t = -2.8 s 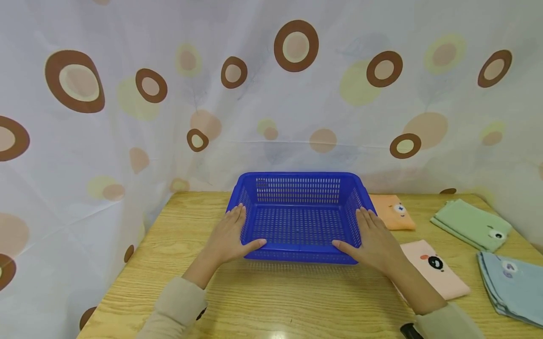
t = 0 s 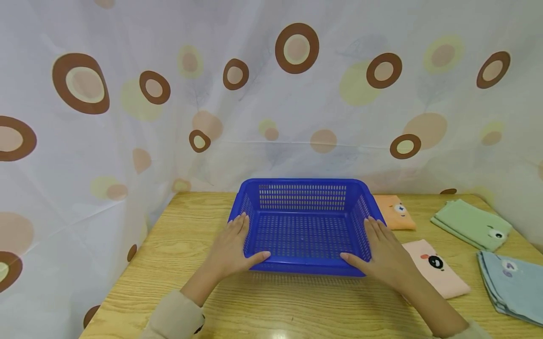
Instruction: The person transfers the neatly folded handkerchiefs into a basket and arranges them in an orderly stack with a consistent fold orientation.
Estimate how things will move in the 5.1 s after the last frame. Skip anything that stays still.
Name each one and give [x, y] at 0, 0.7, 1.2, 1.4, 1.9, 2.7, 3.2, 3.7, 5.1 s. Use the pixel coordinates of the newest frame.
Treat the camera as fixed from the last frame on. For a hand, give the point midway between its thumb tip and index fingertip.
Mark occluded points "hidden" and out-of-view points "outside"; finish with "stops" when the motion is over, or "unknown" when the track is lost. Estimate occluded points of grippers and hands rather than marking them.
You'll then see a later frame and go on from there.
blue plastic basket: [305, 226] [306, 228] [307, 229] [307, 230] [308, 232] [309, 235] [309, 237] hidden [308, 245]
right hand: [356, 233] [358, 236] [359, 237] [360, 238] [361, 240] [363, 243] [364, 245] unknown

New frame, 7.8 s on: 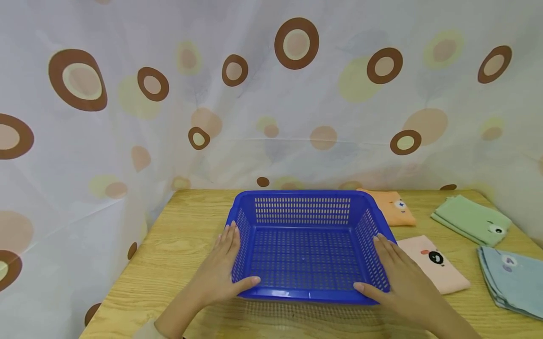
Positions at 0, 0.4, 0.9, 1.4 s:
right hand: [367, 256] [380, 243] [414, 233] [435, 232]

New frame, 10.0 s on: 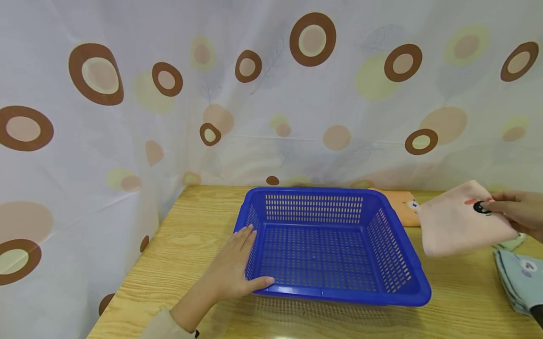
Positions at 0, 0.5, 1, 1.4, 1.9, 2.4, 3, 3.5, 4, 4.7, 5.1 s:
folded pink handkerchief: hidden hidden [447, 201] [434, 199] [417, 198] [391, 196] [363, 199] [349, 202] [327, 208] [298, 217] [283, 218]

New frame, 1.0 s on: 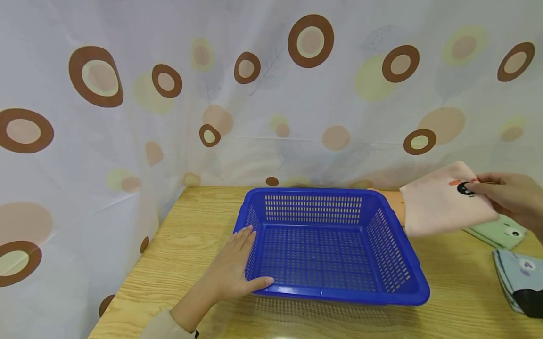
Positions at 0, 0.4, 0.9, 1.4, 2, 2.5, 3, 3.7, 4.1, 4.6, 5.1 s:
folded pink handkerchief: [445, 201] [432, 198] [415, 197] [389, 196] [362, 199] [347, 202] [326, 208] [298, 217] [283, 219] [278, 215] [272, 221]
right hand: [466, 181] [451, 179] [427, 181] [402, 178] [373, 180] [358, 184] [338, 189] [311, 197] [299, 198] [295, 197] [288, 203]

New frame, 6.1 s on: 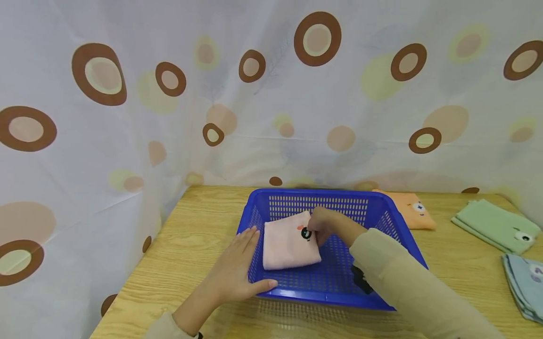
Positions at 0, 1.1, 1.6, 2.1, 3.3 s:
right hand: [315, 226] [312, 245] [314, 225] [325, 211] [371, 186]

